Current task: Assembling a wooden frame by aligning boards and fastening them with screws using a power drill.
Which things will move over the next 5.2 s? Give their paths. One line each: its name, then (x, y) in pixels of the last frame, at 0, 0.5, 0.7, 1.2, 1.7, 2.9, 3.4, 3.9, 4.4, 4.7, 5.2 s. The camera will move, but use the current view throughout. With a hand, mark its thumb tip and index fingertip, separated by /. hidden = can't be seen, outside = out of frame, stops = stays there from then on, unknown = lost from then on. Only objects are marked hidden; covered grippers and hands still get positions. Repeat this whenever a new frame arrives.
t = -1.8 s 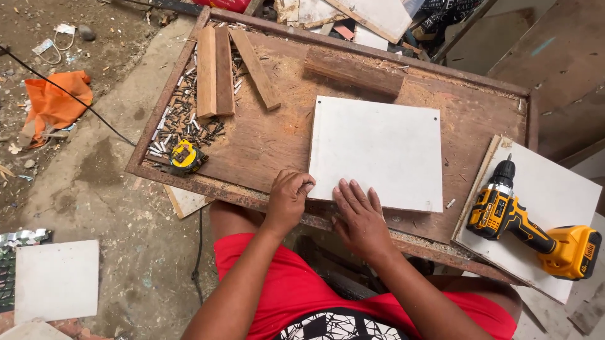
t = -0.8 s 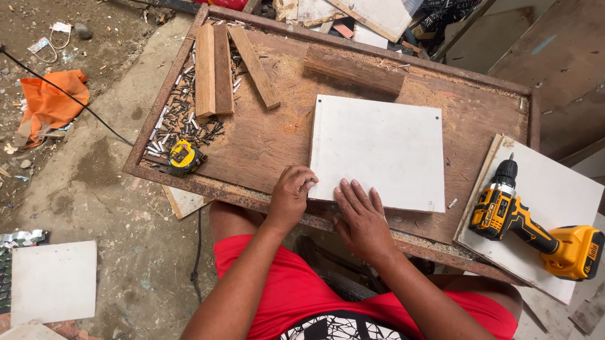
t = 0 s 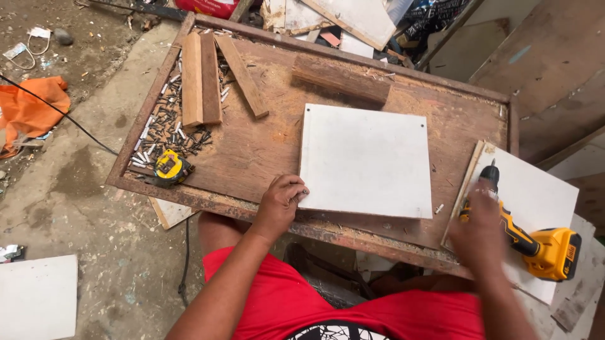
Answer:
yellow and black cordless drill: (512, 231) (505, 208) (491, 209) (353, 176) (347, 176) (312, 171) (313, 169) (317, 171) (314, 172) (315, 171) (312, 166)
left hand: (306, 192)/(308, 192) (305, 194)/(308, 190) (304, 194)/(308, 190) (304, 195)/(306, 192) (306, 196)/(307, 194) (301, 201)/(292, 183) (303, 203)/(297, 189) stops
right hand: (446, 223)/(469, 190) (499, 229)/(506, 188) (465, 220)/(465, 212) (363, 208)/(348, 190) (361, 208)/(359, 196) (350, 198)/(351, 196) (352, 193)/(353, 195) (352, 196)/(355, 197) (344, 200)/(352, 199) (338, 202)/(351, 200) (339, 199)/(347, 197)

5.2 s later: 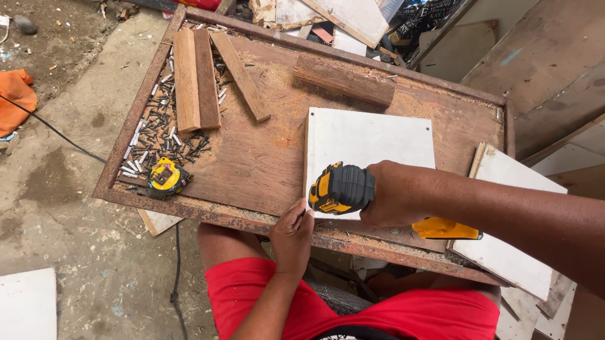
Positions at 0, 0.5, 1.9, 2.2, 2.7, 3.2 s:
yellow and black cordless drill: (356, 194) (357, 195) (345, 196) (341, 200) (341, 194) (469, 232)
right hand: (361, 216)/(367, 211) (358, 217)/(365, 210) (335, 220)/(363, 216) (345, 218)/(362, 210) (367, 209)/(364, 205) (446, 243)/(449, 233)

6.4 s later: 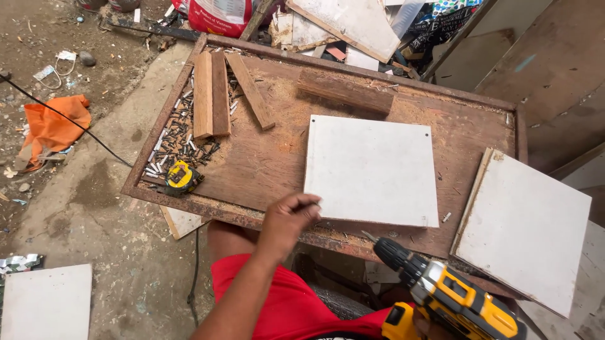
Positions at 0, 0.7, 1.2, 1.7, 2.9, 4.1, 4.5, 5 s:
yellow and black cordless drill: hidden hidden (445, 289) (432, 200) (347, 182) (346, 179) stops
small black screw: hidden (340, 232) (331, 235) (317, 178) (304, 197) (305, 198) hidden hidden
left hand: (318, 209)/(318, 199) (337, 229)/(344, 226) (331, 233)/(337, 229) (317, 183)/(322, 173) (308, 198)/(309, 195) (308, 196)/(309, 196) (305, 198)/(310, 195) (306, 210)/(301, 191)

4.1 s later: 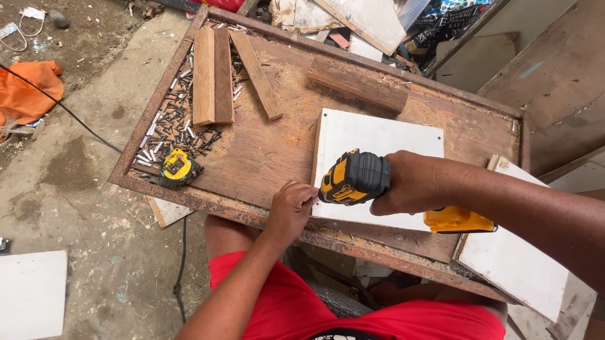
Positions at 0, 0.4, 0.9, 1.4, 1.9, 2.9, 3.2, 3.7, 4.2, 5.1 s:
yellow and black cordless drill: (371, 184) (370, 185) (370, 183) (363, 181) (364, 180) (357, 184) (354, 183) (353, 183) (342, 178) (499, 272)
small black screw: (316, 198) hidden hidden hidden hidden hidden hidden hidden hidden (334, 207)
left hand: (319, 196)/(321, 196) (316, 198)/(321, 195) (317, 211)/(312, 190) (317, 213)/(310, 190) (317, 213)/(310, 191) (318, 212)/(309, 190) (320, 212)/(311, 190) (319, 211)/(309, 191) (317, 209)/(312, 192) (319, 212)/(312, 205)
right hand: (375, 209)/(374, 199) (380, 209)/(375, 201) (384, 209)/(378, 202) (385, 209)/(372, 202) (381, 205)/(373, 201) (373, 201)/(367, 203) (373, 200)/(370, 201) (370, 201)/(365, 197) (371, 193)/(364, 190) (475, 275)/(492, 254)

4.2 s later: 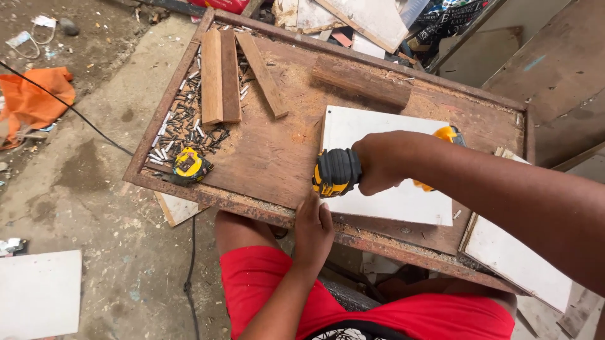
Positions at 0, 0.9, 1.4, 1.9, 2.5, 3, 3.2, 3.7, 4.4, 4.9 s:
yellow and black cordless drill: (348, 171) (505, 263) (522, 235) (514, 230) stops
white board with corner screws: (387, 165) (387, 165) (387, 165) (387, 165) (387, 165) (385, 167) (376, 164) (366, 159) stops
left hand: (324, 204)/(318, 188) (326, 206)/(319, 199) (337, 210)/(317, 178) (266, 175)/(272, 190) (218, 149)/(219, 138) (321, 194)/(322, 195) (315, 187)/(318, 188) (298, 163)/(298, 164) (407, 214)/(405, 211) (420, 216)/(421, 214)
right hand: (377, 184)/(370, 182) (481, 265)/(498, 245) (509, 242)/(532, 218) (510, 251)/(529, 228) (457, 252)/(461, 234) (440, 232)/(450, 216) (430, 231)/(435, 219) (409, 235)/(415, 222) (477, 241)/(490, 229) (511, 251)/(523, 225)

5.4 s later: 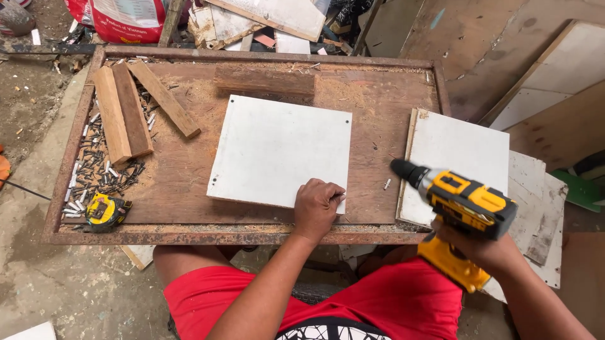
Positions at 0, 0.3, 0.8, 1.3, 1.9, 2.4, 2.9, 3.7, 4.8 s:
yellow and black cordless drill: (459, 217) (453, 222) (427, 206) (413, 195) (386, 185) (389, 186) (399, 187) (392, 187) (391, 185)
left hand: (344, 197)/(341, 196) (343, 197)/(341, 197) (338, 202)/(343, 175) (337, 201)/(345, 179) (337, 214)/(340, 173) (335, 203)/(340, 171) (344, 204)/(344, 178) (345, 216)/(342, 174) (343, 215)/(339, 173)
right hand: (439, 229)/(442, 216) (430, 234)/(443, 250) (404, 224)/(392, 203) (408, 216)/(397, 202) (395, 201)/(397, 198) (394, 201)/(399, 198) (402, 202)/(403, 201) (397, 206)/(400, 202) (397, 199)/(399, 199)

